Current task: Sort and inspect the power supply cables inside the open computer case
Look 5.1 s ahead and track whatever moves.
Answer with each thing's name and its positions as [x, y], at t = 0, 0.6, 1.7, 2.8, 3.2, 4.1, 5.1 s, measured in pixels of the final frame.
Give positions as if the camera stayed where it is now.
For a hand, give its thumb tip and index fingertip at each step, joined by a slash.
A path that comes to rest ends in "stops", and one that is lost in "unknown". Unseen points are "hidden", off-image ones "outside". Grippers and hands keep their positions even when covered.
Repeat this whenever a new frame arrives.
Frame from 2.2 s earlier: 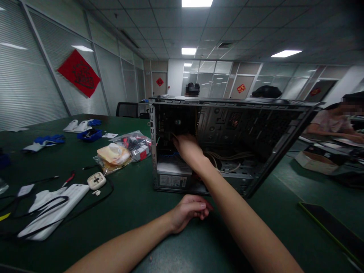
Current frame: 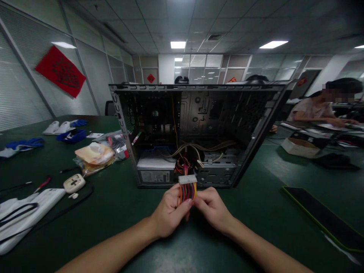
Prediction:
multicolored power cable bundle with white connector: [187, 185] [193, 192] [190, 195] [188, 187] [187, 187] [183, 200] [151, 135]
left hand: [193, 200]/[189, 226] [186, 197]/[189, 203] [187, 201]/[187, 213] [186, 192]/[189, 190] [186, 193]/[191, 190] [180, 202]/[183, 202] [188, 206]/[193, 209]
right hand: [193, 201]/[201, 216] [194, 199]/[206, 217] [195, 207]/[201, 223] [190, 195]/[188, 201] [190, 198]/[188, 201] [187, 213]/[178, 210] [151, 140]/[156, 143]

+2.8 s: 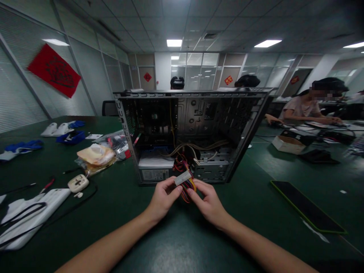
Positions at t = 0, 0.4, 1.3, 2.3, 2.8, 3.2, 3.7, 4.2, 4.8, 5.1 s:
multicolored power cable bundle with white connector: [185, 182] [185, 182] [182, 194] [151, 136] [152, 132] [152, 133] [154, 133] [157, 138] [162, 146] [166, 159]
left hand: [184, 186]/[186, 185] [184, 188]/[189, 185] [179, 196]/[181, 196] [186, 200]/[191, 202] [186, 202]/[191, 204] [187, 204]/[193, 206] [187, 204]/[195, 203] [190, 202]/[196, 195] [148, 149]/[159, 149] [162, 161]/[166, 178]
right hand: [188, 189]/[186, 194] [188, 192]/[186, 195] [185, 205]/[178, 203] [151, 141]/[156, 144] [154, 135]/[157, 137] [153, 136]/[158, 138] [154, 136]/[159, 139] [150, 135]/[155, 137] [190, 203]/[198, 208] [186, 206]/[196, 207]

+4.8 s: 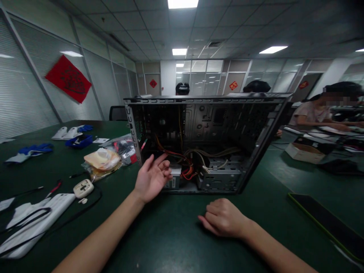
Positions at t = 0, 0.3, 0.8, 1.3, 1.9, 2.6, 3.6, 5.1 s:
multicolored power cable bundle with white connector: [169, 152] [174, 166] [201, 197] [202, 194] [201, 195] [197, 194] [197, 192] [194, 189]
left hand: [156, 155]/[167, 155] [171, 168]/[174, 187] [202, 216]/[200, 222] [196, 200]/[197, 204] [196, 199]/[195, 206] [196, 202]/[197, 202] [197, 200]/[196, 201] [194, 198]/[197, 196]
right hand: [200, 215]/[209, 222] [196, 220]/[206, 220] [198, 200]/[195, 210] [202, 194]/[199, 204] [200, 196]/[196, 207] [198, 203]/[196, 209] [197, 201]/[201, 211] [195, 201]/[200, 212]

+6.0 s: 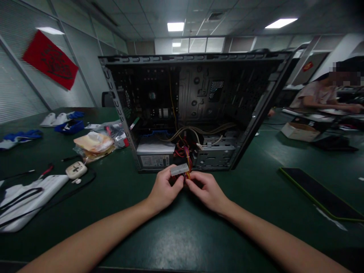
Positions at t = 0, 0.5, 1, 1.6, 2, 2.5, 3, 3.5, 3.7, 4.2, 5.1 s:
multicolored power cable bundle with white connector: [183, 169] [185, 170] [186, 172] [183, 170] [183, 169] [183, 169] [183, 169] [181, 169] [181, 174] [179, 181] [150, 115]
left hand: [183, 177]/[186, 178] [186, 177]/[188, 178] [189, 178]/[189, 181] [187, 175]/[186, 179] [188, 175]/[187, 175] [188, 175]/[187, 176] [187, 174]/[187, 175] [186, 175]/[185, 178] [191, 180]/[188, 179] [193, 191]/[199, 179] [189, 182]/[191, 186]
right hand: [187, 181]/[185, 186] [188, 181]/[187, 186] [191, 180]/[190, 185] [189, 179]/[185, 185] [189, 179]/[187, 185] [189, 177]/[187, 185] [191, 177]/[189, 181] [189, 184]/[184, 184] [188, 185]/[184, 182] [184, 196]/[178, 194] [149, 117]/[156, 121]

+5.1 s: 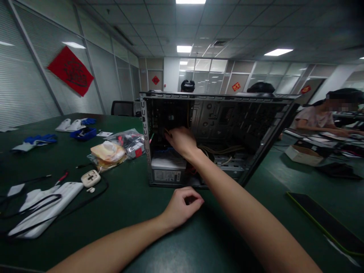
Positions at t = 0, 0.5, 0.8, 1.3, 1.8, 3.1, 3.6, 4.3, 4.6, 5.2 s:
multicolored power cable bundle with white connector: [167, 132] [167, 133] [168, 133] [172, 139] [176, 148] [206, 190] [207, 190] [206, 193] [207, 198] [207, 192]
left hand: [203, 200]/[204, 204] [203, 201]/[204, 205] [202, 200]/[204, 204] [204, 199]/[204, 198] [169, 154]/[178, 152] [199, 194]/[201, 199] [198, 196]/[202, 197] [197, 197]/[201, 199] [199, 201]/[204, 205] [203, 196]/[205, 206]
right hand: [167, 134]/[171, 137] [167, 136]/[171, 138] [167, 135]/[172, 138] [164, 133]/[169, 136] [196, 154]/[199, 161] [203, 194]/[195, 198] [204, 193]/[200, 202] [200, 197]/[201, 207] [201, 202]/[199, 211] [202, 195]/[200, 209]

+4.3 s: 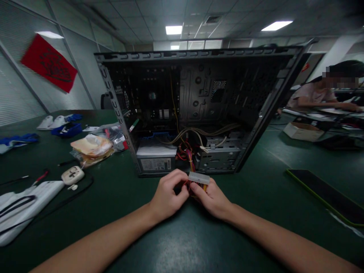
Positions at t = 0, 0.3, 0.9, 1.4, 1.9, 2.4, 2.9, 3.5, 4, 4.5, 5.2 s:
multicolored power cable bundle with white connector: [196, 180] [197, 185] [197, 178] [193, 178] [196, 179] [194, 176] [196, 175] [194, 182] [191, 177] [188, 174] [185, 178]
left hand: [187, 185]/[192, 187] [188, 189]/[194, 193] [192, 183]/[194, 194] [184, 178]/[188, 195] [193, 187]/[192, 186] [193, 182]/[196, 179] [194, 184]/[195, 184] [200, 196]/[198, 191] [192, 185]/[194, 189] [188, 180]/[189, 184] [189, 188]/[192, 179]
right hand: [189, 185]/[192, 195] [190, 190]/[190, 200] [192, 182]/[191, 197] [194, 181]/[194, 203] [192, 181]/[194, 200] [196, 176]/[204, 202] [198, 177]/[204, 201] [195, 186]/[201, 205] [187, 197]/[184, 185] [192, 191]/[191, 195] [190, 199]/[187, 203]

